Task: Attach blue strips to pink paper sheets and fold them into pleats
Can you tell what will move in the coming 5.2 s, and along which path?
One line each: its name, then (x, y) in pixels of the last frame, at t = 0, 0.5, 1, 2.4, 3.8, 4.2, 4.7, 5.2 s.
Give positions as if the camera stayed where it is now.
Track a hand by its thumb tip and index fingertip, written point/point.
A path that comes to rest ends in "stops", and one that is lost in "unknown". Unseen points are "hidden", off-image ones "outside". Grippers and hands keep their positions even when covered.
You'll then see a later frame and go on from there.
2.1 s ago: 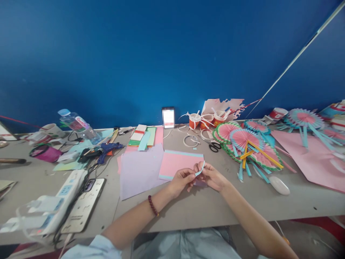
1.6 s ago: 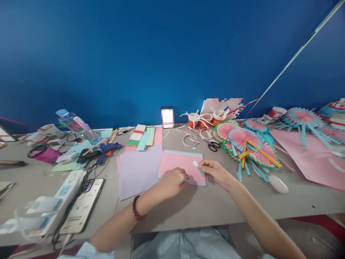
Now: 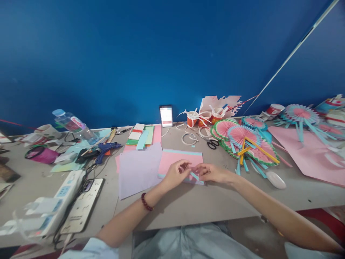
light blue paper strip: (195, 176) (190, 164) (196, 174) (198, 180) stops
left hand: (190, 169)/(191, 164) (187, 166)/(186, 168) (189, 177)/(191, 178) (193, 177)/(193, 180) (192, 176)/(193, 175) stops
right hand: (199, 179)/(194, 173) (194, 173)/(191, 166) (200, 169)/(198, 165) (204, 178)/(204, 182) stops

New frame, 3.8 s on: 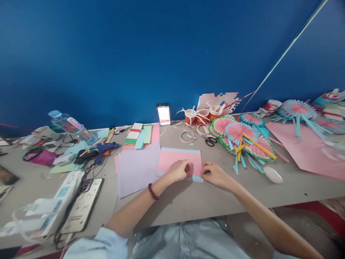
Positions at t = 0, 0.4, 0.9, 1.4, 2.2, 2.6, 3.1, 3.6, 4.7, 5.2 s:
pink paper sheet with blue borders: (178, 159) (178, 159) (178, 159) (179, 160) (179, 161) (179, 161) (179, 164) (180, 163) (182, 164) (183, 164)
left hand: (190, 173)/(191, 172) (190, 174)/(191, 172) (189, 173)/(191, 172) (189, 174)/(190, 173) (189, 174)/(191, 174) (190, 175)/(192, 174) (192, 190)/(193, 182) (194, 194)/(194, 180) (193, 197)/(193, 182) (180, 172)/(178, 169)
right hand: (203, 175)/(202, 179) (203, 175)/(202, 179) (203, 176)/(202, 179) (203, 176)/(202, 179) (203, 176)/(202, 178) (203, 176)/(202, 177) (205, 183)/(196, 176) (201, 196)/(194, 180) (204, 201)/(196, 187) (204, 201)/(197, 186)

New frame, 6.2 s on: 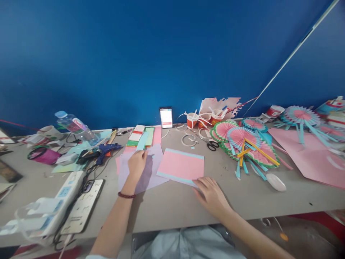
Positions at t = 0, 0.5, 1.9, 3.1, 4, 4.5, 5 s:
pink paper sheet with blue borders: (182, 166) (185, 166) (185, 167) (184, 167) (184, 169) (183, 170) (186, 174)
light blue paper strip: (191, 183) hidden (196, 183) (195, 184) (193, 189) (188, 192) (185, 198)
left hand: (147, 151)/(147, 155) (179, 169)/(181, 158) (178, 169)/(181, 158) (178, 169)/(180, 158) (170, 166)/(165, 159) (165, 163)/(165, 156) (167, 159)/(167, 155)
right hand: (196, 189)/(192, 183) (180, 199)/(177, 178) (198, 207)/(193, 187) (205, 202)/(199, 189) (188, 149)/(186, 150) (190, 144)/(188, 141) (183, 146)/(181, 148)

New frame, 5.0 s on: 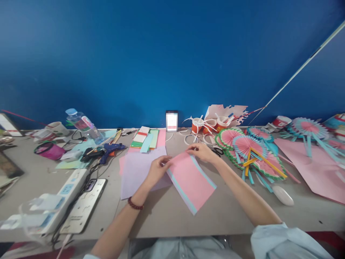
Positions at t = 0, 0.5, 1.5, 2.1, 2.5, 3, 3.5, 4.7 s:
pink paper sheet with blue borders: (190, 180) (182, 144) (183, 157) (182, 153) stops
light blue paper strip: (189, 205) (174, 156) hidden hidden hidden hidden hidden hidden
left hand: (172, 163)/(172, 158) (167, 136)/(167, 137) (179, 176)/(181, 176) (196, 170)/(195, 171) (196, 169)/(198, 171) stops
right hand: (188, 151)/(186, 152) (198, 130)/(194, 130) (199, 172)/(197, 174) (199, 167)/(197, 170) (199, 166)/(198, 168) (206, 175)/(200, 170) (206, 177)/(200, 170) (204, 179)/(195, 171)

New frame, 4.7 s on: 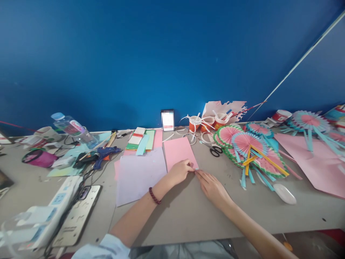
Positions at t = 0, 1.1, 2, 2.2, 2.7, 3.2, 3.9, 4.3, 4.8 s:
left hand: (192, 170)/(196, 172) (186, 172)/(185, 172) (183, 172)/(180, 167) (184, 173)/(178, 168) (179, 174)/(178, 175) (178, 175)/(180, 177) (176, 174)/(177, 175) (170, 174)/(177, 171) (174, 181)/(179, 182)

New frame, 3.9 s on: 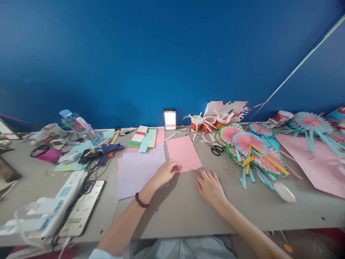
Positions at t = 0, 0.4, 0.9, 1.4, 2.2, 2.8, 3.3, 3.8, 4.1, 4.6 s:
left hand: (178, 171)/(179, 172) (172, 170)/(179, 167) (176, 177)/(181, 179) (182, 185)/(184, 173) (187, 187)/(187, 172) (184, 186)/(183, 172) (184, 184)/(181, 173) stops

